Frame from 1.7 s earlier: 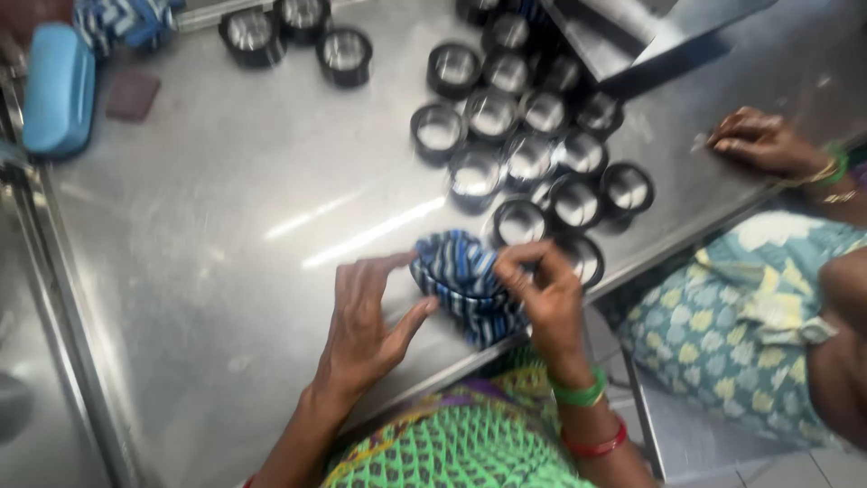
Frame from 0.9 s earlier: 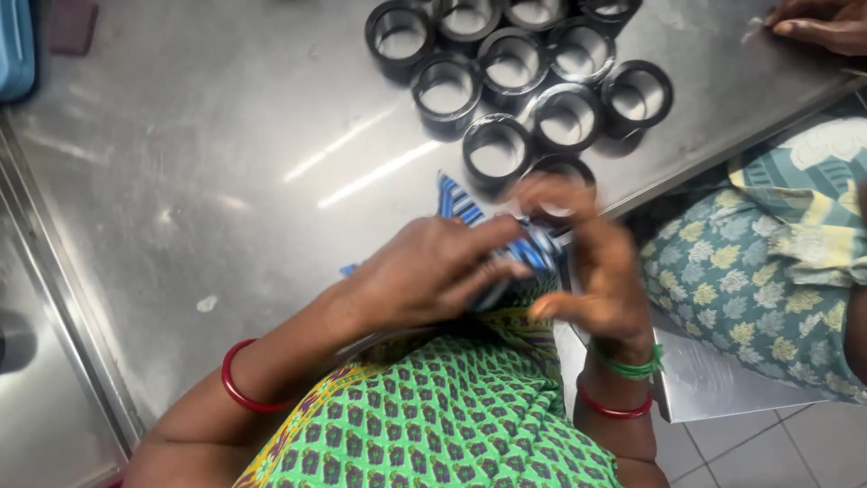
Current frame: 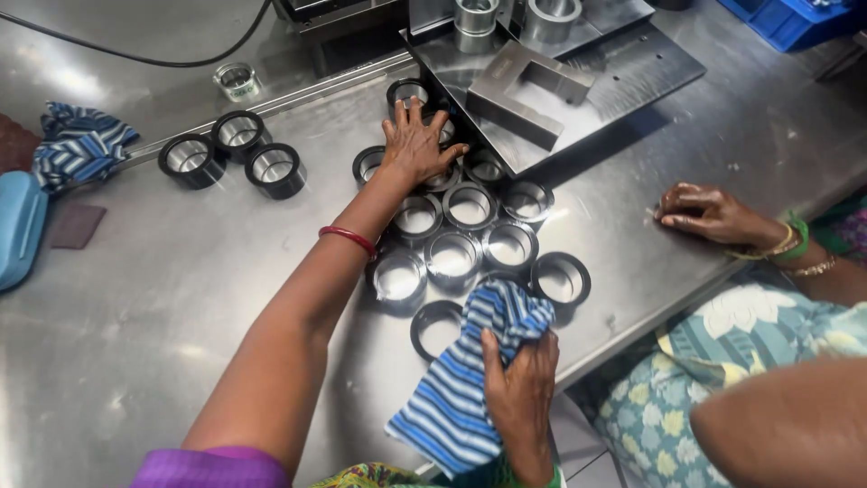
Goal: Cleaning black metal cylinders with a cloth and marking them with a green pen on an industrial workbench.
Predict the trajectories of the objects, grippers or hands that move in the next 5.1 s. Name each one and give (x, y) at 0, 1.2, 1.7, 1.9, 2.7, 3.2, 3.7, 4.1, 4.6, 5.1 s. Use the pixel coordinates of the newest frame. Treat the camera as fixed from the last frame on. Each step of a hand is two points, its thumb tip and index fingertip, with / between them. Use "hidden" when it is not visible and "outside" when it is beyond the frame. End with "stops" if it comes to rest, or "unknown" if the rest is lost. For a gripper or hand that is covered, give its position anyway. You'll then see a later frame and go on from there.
blue striped cloth: (467, 373) (470, 365) (394, 369) (419, 325) (359, 308) (397, 443) (462, 336) (483, 231) (568, 205) (454, 346)
black metal cylinder: (398, 278) (321, 329) (267, 412) stops
black metal cylinder: (452, 259) (395, 329) (323, 419) stops
black metal cylinder: hidden (346, 283) (296, 371) (266, 379) stops
black metal cylinder: (374, 167) (365, 233) (325, 293) stops
black metal cylinder: (436, 172) (414, 226) (376, 292) stops
left hand: (464, 151)/(444, 112) (447, 257)/(420, 235) (314, 329)/(319, 304) (196, 380)/(203, 364) (167, 413)/(156, 399) (193, 406)/(180, 396) (212, 405)/(195, 398) (206, 408)/(185, 401) (200, 408)/(179, 409) (202, 401)/(186, 399)
right hand: (486, 335)/(515, 322) (476, 342)/(488, 338) (408, 415)/(401, 401) (413, 310)/(417, 289) (423, 268)/(388, 249) (498, 444)/(478, 429) (434, 340)/(445, 291) (472, 248)/(498, 197) (535, 213)/(548, 196) (428, 414)/(418, 379)

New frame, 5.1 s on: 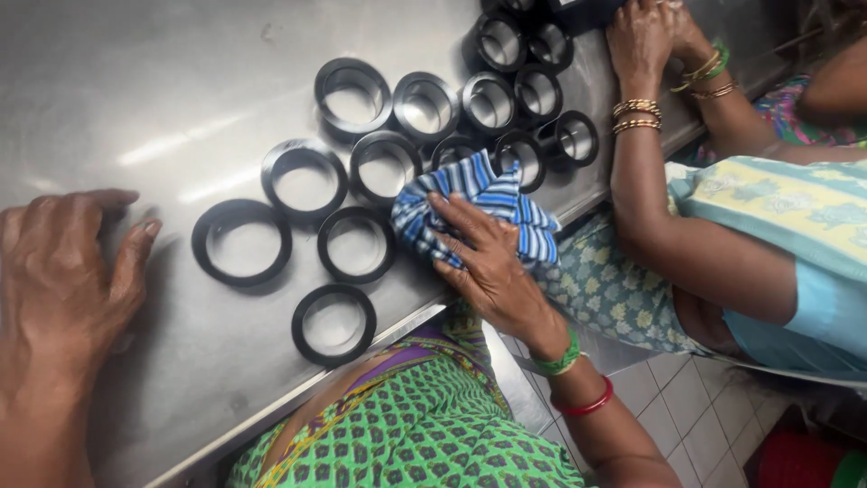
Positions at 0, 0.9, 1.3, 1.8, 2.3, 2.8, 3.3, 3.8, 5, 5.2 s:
blue striped cloth: (474, 206) (244, 252) (326, 270) (358, 306) (403, 273) (441, 339) (504, 310) (494, 319) (290, 303) (336, 307)
black metal cylinder: (333, 325) (333, 325) (333, 325) (333, 325) (333, 325) (333, 325) (333, 325) (333, 325) (290, 338) (298, 330)
left hand: (146, 227)/(120, 220) outside/(532, 441) (509, 376)/(522, 331) (393, 291)/(393, 259) (494, 431)/(471, 349) (453, 344)/(433, 286) (477, 277)/(436, 231) (448, 276)/(444, 257) (303, 396)/(211, 293) (307, 398)/(215, 293)
right hand: (437, 270)/(426, 235) (204, 285)/(157, 241) (338, 331)/(309, 317) (324, 399)/(303, 370) (411, 299)/(413, 299) (486, 331)/(472, 316) (623, 225)/(580, 245) (518, 283)/(500, 272) (281, 359)/(284, 318) (334, 352)/(342, 332)

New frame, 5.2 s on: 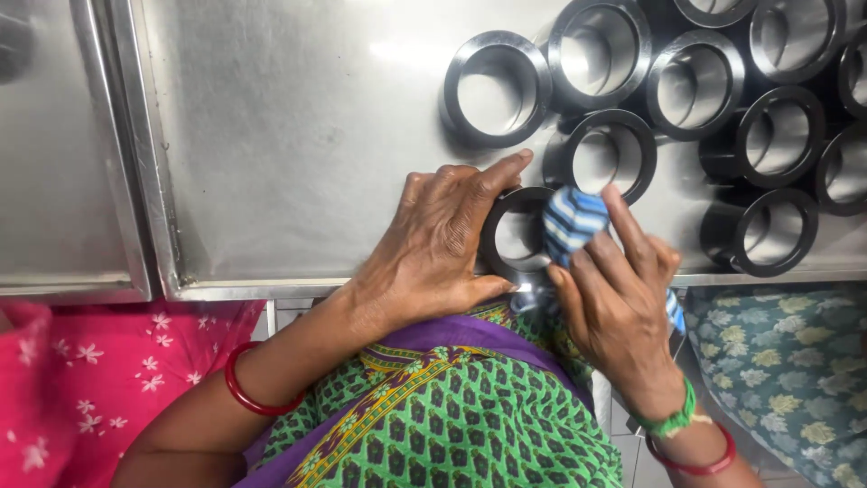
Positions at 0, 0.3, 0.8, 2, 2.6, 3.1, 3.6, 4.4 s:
blue striped cloth: (576, 230) (541, 291) (651, 251) (587, 312) (590, 327) (709, 306) (682, 298) (629, 322)
black metal cylinder: (523, 230) (533, 241) (574, 280) (668, 406) (685, 311) (434, 162) outside outside
black metal cylinder: (497, 88) (497, 88) (497, 88) (497, 88) (497, 88) (497, 88) (512, 137) (642, 375)
left hand: (511, 298)/(521, 156) (518, 294)/(524, 155) (535, 307)/(559, 214) (580, 239)/(603, 260) (537, 186)/(581, 200) (454, 164)/(416, 100) (528, 192)/(528, 164) (612, 277)/(615, 257)
right hand: (549, 271)/(566, 256) (524, 326)/(534, 304) (655, 241)/(664, 223) (680, 252)/(613, 284) (708, 276)/(601, 223) (791, 286)/(736, 297) (711, 279)/(696, 275) (680, 260)/(629, 308)

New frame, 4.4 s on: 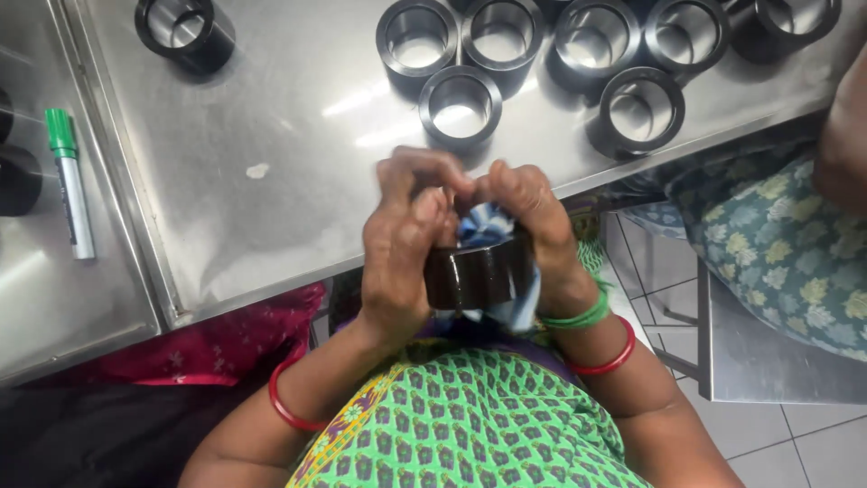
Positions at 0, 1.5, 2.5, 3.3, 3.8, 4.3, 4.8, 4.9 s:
blue striped cloth: (494, 237) (502, 169) (496, 167) (506, 264) (505, 240) (502, 261) (603, 243) (590, 235)
black metal cylinder: (477, 271) (249, 133) stops
black metal cylinder: (459, 107) (483, 133) (480, 202) (482, 179) (468, 205) (483, 206) (299, 60) (299, 60)
black metal cylinder: (417, 41) (417, 41) (417, 41) (417, 41) (417, 41) (417, 41) (417, 41) (474, 64)
left hand: (430, 198)/(447, 183) (338, 167)/(306, 120) (460, 170)/(490, 173) (421, 134)/(469, 137) (438, 148)/(473, 155) (509, 179)/(500, 168) (439, 115)/(428, 56) (492, 150)/(480, 87)
right hand: (506, 165)/(496, 226) (487, 212)/(494, 185) (504, 171)/(502, 155) (557, 157)/(506, 171) (467, 287)/(480, 231) (507, 267)/(496, 250) (643, 209)/(639, 191) (626, 204)/(616, 181)

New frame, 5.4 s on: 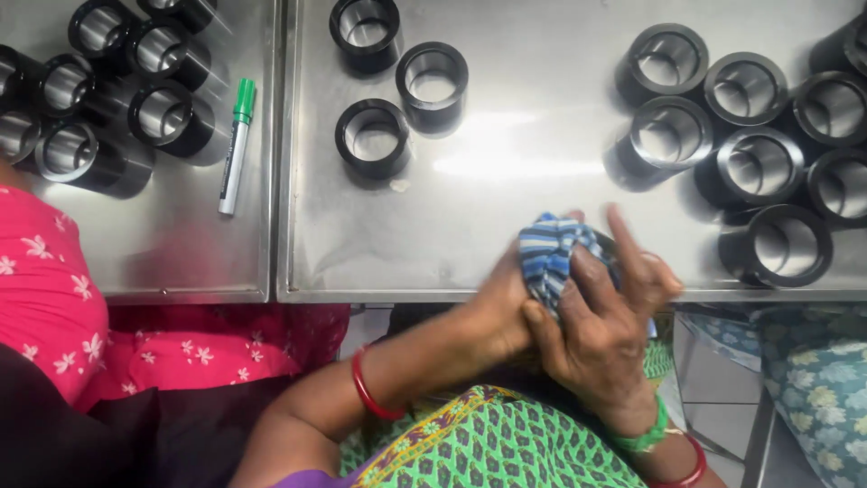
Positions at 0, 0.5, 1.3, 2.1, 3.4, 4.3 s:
blue striped cloth: (558, 255) (618, 280) (611, 324) (633, 246) (614, 232) (590, 303)
black metal cylinder: (583, 258) (626, 287) (631, 255) (459, 146) (462, 154) (462, 154)
black metal cylinder: (668, 136) (668, 136) (668, 136) (667, 151) (595, 274) (590, 247)
left hand: (587, 217)/(601, 244) (600, 260)/(586, 302) (572, 192)/(609, 214) (479, 176)/(487, 159) (579, 236)/(600, 257) (552, 165)/(594, 193)
right hand: (538, 291)/(560, 262) (652, 252)/(592, 282) (666, 294)/(625, 272) (632, 197)/(645, 180) (584, 254)/(602, 231) (704, 234)/(600, 268)

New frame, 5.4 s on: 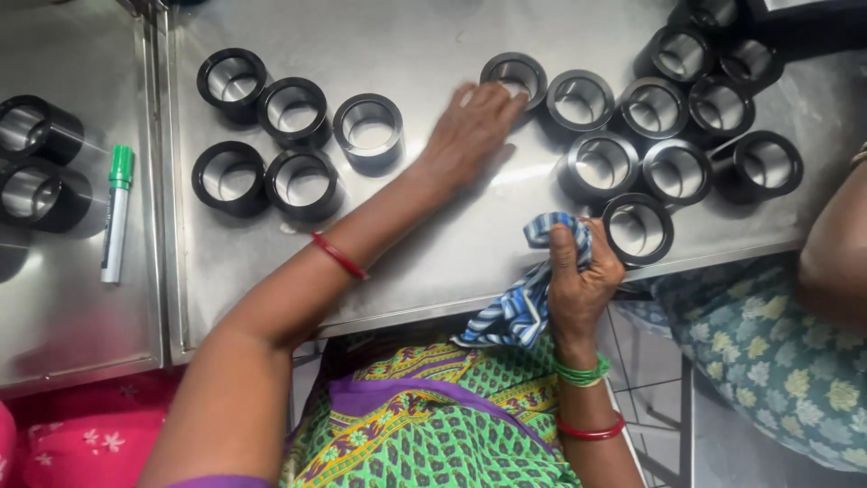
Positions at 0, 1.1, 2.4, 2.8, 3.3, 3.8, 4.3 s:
blue striped cloth: (531, 285) (501, 255) (539, 296) (554, 280) (544, 276) (509, 244) (490, 300)
black metal cylinder: (513, 83) (498, 293) (489, 260) (414, 196) (390, 185) stops
black metal cylinder: (578, 102) (578, 102) (578, 102) (578, 102) (548, 114) (477, 242) (488, 269)
left hand: (512, 146)/(522, 94) (466, 239)/(473, 271) (514, 269)/(487, 215) (420, 205)/(423, 190) (545, 153)/(560, 121) (475, 189)/(488, 213) (462, 202)/(474, 221)
right hand: (557, 225)/(554, 233) (512, 222)/(512, 261) (621, 250)/(589, 275) (647, 228)/(611, 259) (597, 241)/(585, 263) (489, 271)/(507, 229) (533, 206)/(502, 239)

